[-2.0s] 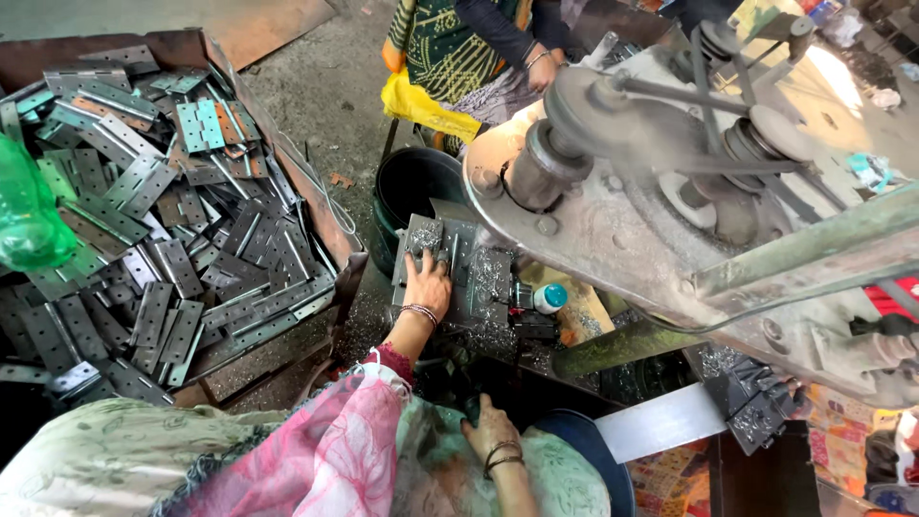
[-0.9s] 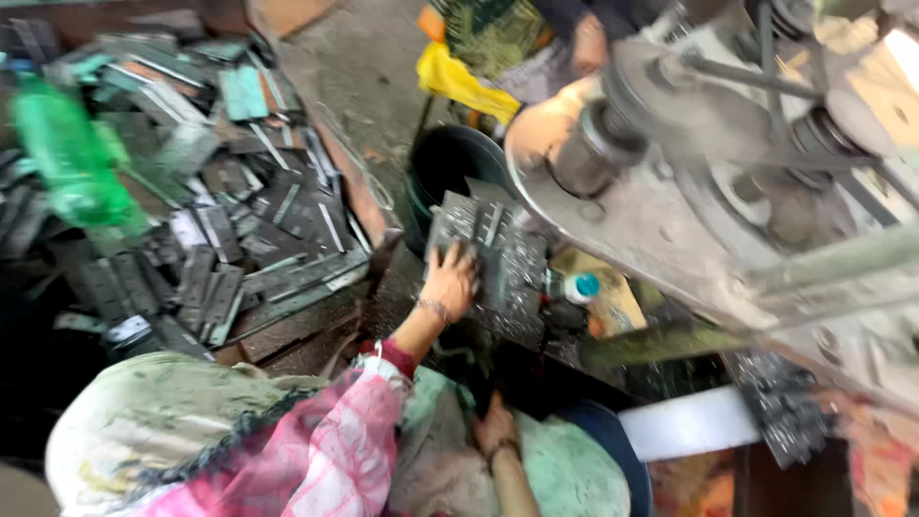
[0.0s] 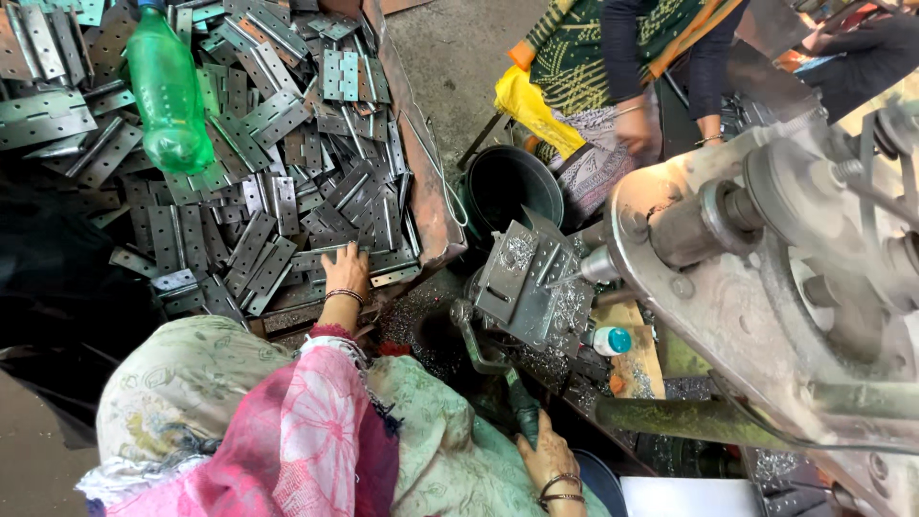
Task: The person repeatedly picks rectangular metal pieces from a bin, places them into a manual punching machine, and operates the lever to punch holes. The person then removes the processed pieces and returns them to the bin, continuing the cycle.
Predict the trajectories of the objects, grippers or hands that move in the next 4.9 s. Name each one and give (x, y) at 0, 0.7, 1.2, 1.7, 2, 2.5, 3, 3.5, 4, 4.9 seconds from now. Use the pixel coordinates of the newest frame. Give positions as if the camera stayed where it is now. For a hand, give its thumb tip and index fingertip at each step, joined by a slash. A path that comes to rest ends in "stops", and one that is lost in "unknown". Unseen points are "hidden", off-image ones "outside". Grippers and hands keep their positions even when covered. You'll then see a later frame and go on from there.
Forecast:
machine lever with dark grip: (523, 406) (528, 407) (526, 406) (526, 407) (526, 407) (517, 403) (500, 399) (496, 401) (494, 408) (480, 418)
dark steel hinge: (549, 267) (549, 267) (549, 267) (549, 267) (549, 267) (549, 267) (549, 267) (549, 267) (549, 254) (547, 239)
dark steel hinge: hidden hidden hidden (339, 228) (336, 225) (352, 194) (479, 302) (505, 299) (509, 292) (514, 280)
left hand: (360, 268)/(363, 252) (358, 271)/(364, 246) (360, 273)/(365, 250) (360, 267)/(367, 252) (349, 255)/(361, 232) (344, 214)/(334, 186) (457, 296)/(458, 272) (497, 332)/(494, 310) (503, 322)/(495, 310) (505, 305)/(504, 294)
right hand: (519, 438)/(543, 408) (524, 438)/(546, 408) (521, 437)/(547, 407) (524, 438)/(548, 408) (523, 438)/(546, 407) (512, 435)/(536, 405) (491, 420)/(512, 402) (487, 422)/(511, 401) (483, 427)/(506, 410) (466, 436)/(495, 419)

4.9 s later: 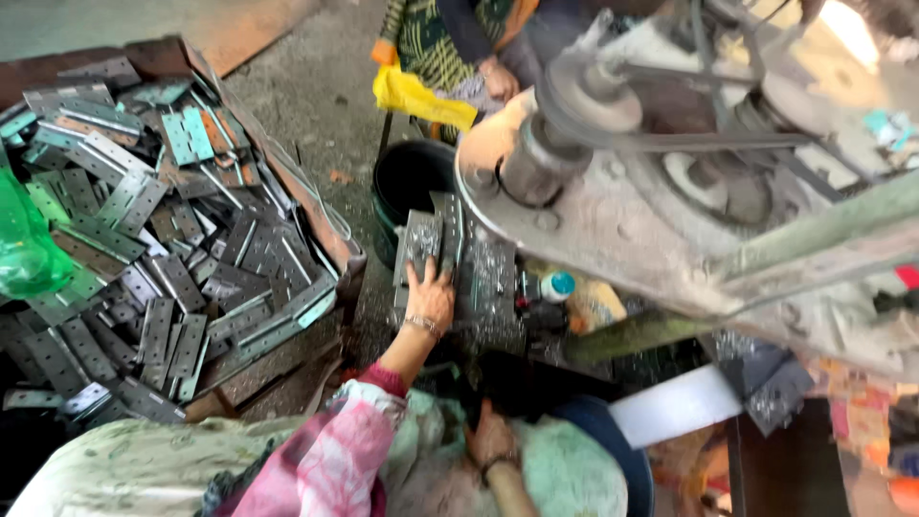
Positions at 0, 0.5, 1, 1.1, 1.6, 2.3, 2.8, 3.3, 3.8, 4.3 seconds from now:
machine lever with dark grip: (471, 406) (479, 405) (480, 400) (480, 401) (475, 400) (469, 408) (463, 380) (467, 386) (472, 393) (478, 400)
dark steel hinge: (449, 266) (456, 262) (454, 255) (457, 250) (451, 248) (453, 241) (440, 300) (452, 321) (456, 291) (454, 277)
left hand: (449, 293)/(446, 283) (453, 303)/(446, 292) (449, 290)/(445, 282) (448, 284)/(444, 277) (441, 277)/(438, 270) (444, 268)/(444, 258) (421, 334)/(420, 315) (417, 314)/(419, 299) (427, 307)/(423, 278) (454, 312)/(443, 307)
right hand: (463, 428)/(486, 401) (474, 428)/(491, 399) (474, 424)/(494, 397) (473, 423)/(493, 398) (461, 406)/(482, 381) (460, 423)/(477, 393) (448, 396)/(465, 373) (471, 340)/(487, 320) (466, 326)/(463, 309) (471, 418)/(492, 384)

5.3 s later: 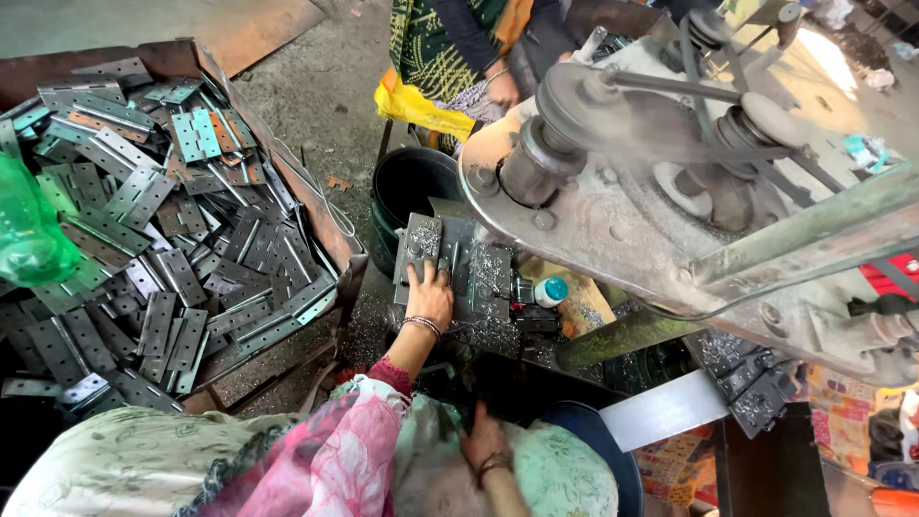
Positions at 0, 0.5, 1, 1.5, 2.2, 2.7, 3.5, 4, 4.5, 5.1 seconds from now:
machine lever with dark grip: (467, 412) (475, 402) (469, 405) (473, 406) (477, 398) (466, 408) (488, 382) (491, 385) (474, 370) (466, 354)
dark steel hinge: (455, 261) (454, 253) (456, 251) (457, 244) stops
shiny steel hinge: hidden hidden hidden hidden hidden hidden (299, 281) (309, 285) (298, 274) (426, 309)
left hand: (447, 298)/(442, 288) (447, 285)/(442, 275) (443, 299)/(439, 289) (448, 280)/(444, 271) (447, 284)/(442, 275) (448, 287)/(446, 276) (315, 307)/(308, 292) (307, 299)/(288, 275) (275, 286)/(242, 268) (395, 331)/(383, 298)
right hand: (462, 427)/(484, 397) (469, 420)/(487, 396) (463, 424)/(481, 398) (467, 421)/(487, 394) (470, 418)/(489, 394) (458, 429)/(481, 403) (491, 409)/(508, 379) (492, 412)/(508, 383) (479, 398)/(494, 379) (466, 379)/(484, 360)

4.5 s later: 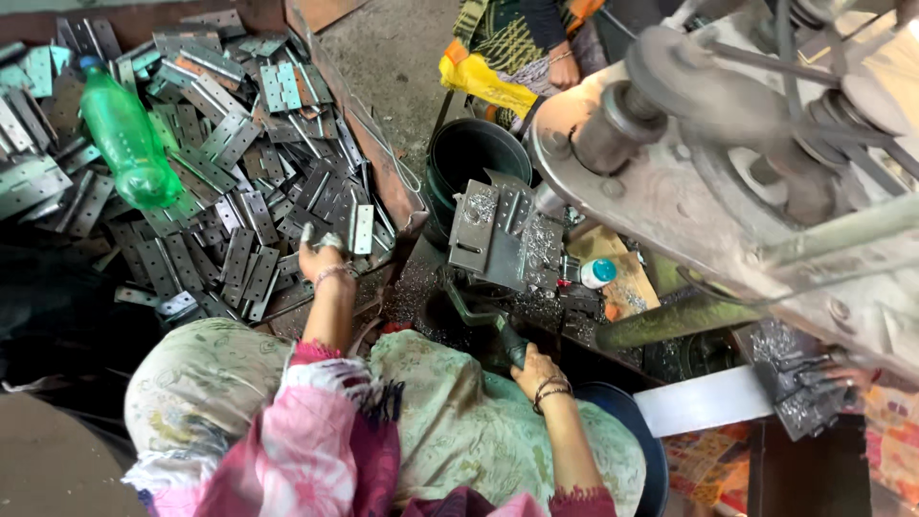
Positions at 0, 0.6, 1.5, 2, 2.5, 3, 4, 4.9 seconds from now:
machine lever with dark grip: (511, 342) (505, 326) (506, 323) (508, 327) (517, 331) (519, 335) (524, 337) (532, 328)
shiny steel hinge: (356, 230) (473, 276) (490, 294) (491, 303) (492, 311) (491, 327) (508, 335) (508, 330)
left hand: (335, 239)/(306, 218) (441, 293)/(432, 261) (471, 295)/(460, 265) (470, 303)/(461, 273) (472, 311)/(463, 280) (470, 326)/(464, 299) (486, 333)/(480, 305) (490, 328)/(482, 301)
right hand: (513, 369)/(529, 353) (502, 349)/(521, 333) (505, 345)/(522, 328) (506, 348)/(524, 332) (514, 350)/(530, 333) (516, 353)/(532, 337) (518, 347)/(537, 331) (529, 343)/(543, 333)

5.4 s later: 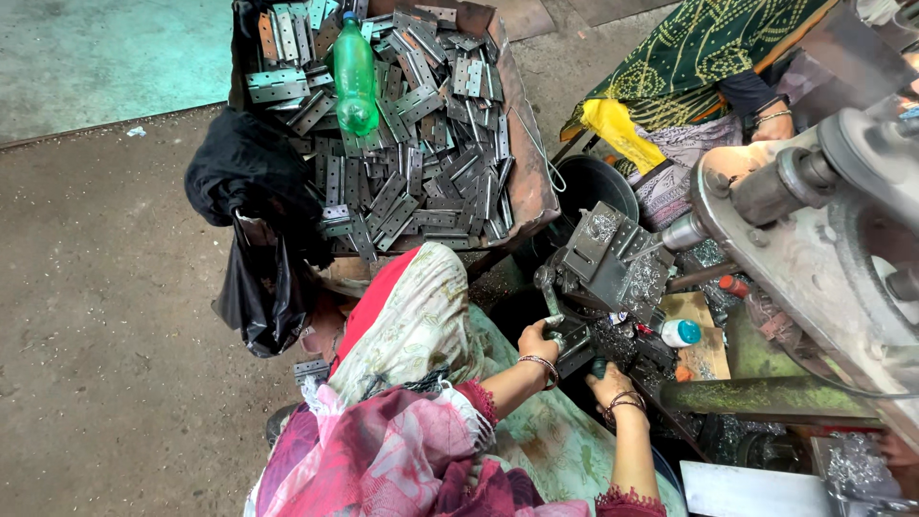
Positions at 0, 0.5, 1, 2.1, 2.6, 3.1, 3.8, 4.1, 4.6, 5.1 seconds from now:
machine lever with dark grip: (596, 365) (594, 363) (616, 371) hidden hidden (639, 396) stops
shiny steel hinge: (573, 349) (569, 347) (597, 368) (654, 378) (649, 378) (614, 378) stops
left hand: (555, 344)/(556, 317) (552, 343)/(553, 318) (584, 357)/(584, 336) (634, 366)/(625, 339) (629, 370)/(626, 344) (600, 370)/(596, 347) (597, 363)/(593, 341) (596, 365)/(592, 342) (591, 368)/(590, 344) (589, 369)/(588, 345)
right hand: (587, 376)/(603, 374) (586, 376)/(602, 375) (611, 379)/(616, 375) (627, 378)/(633, 366) (631, 386)/(642, 400) (622, 393)/(639, 394) stops

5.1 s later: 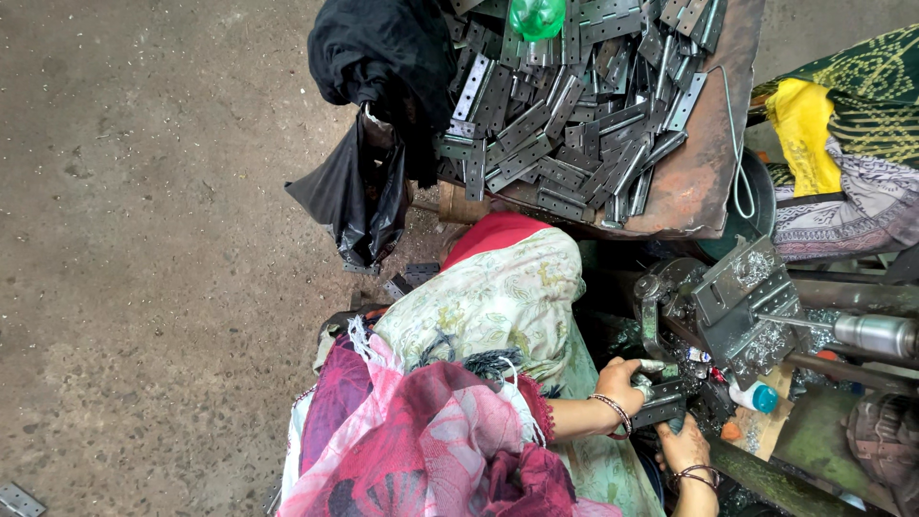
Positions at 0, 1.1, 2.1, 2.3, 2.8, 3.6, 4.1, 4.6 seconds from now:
machine lever with dark grip: (673, 422) (675, 420) (676, 420) (675, 418) (675, 422) (650, 390) (617, 357) (601, 359)
shiny steel hinge: (659, 404) (659, 400) (659, 399) (660, 397) (658, 400) (640, 367) (632, 310) (665, 290)
left hand: (641, 388)/(652, 364) (639, 386)/(649, 362) (637, 385)/(648, 360) (637, 383)/(647, 359) (637, 385)/(649, 363) (621, 347)/(627, 323) (612, 296)/(628, 271) (634, 286)/(655, 271)
right hand: (654, 417)/(671, 421) (655, 416)/(671, 419) (656, 417)/(670, 419) (657, 418)/(671, 420) (656, 421)/(673, 421) (634, 393)/(646, 395) (603, 374)/(627, 372) (579, 370)/(604, 370)

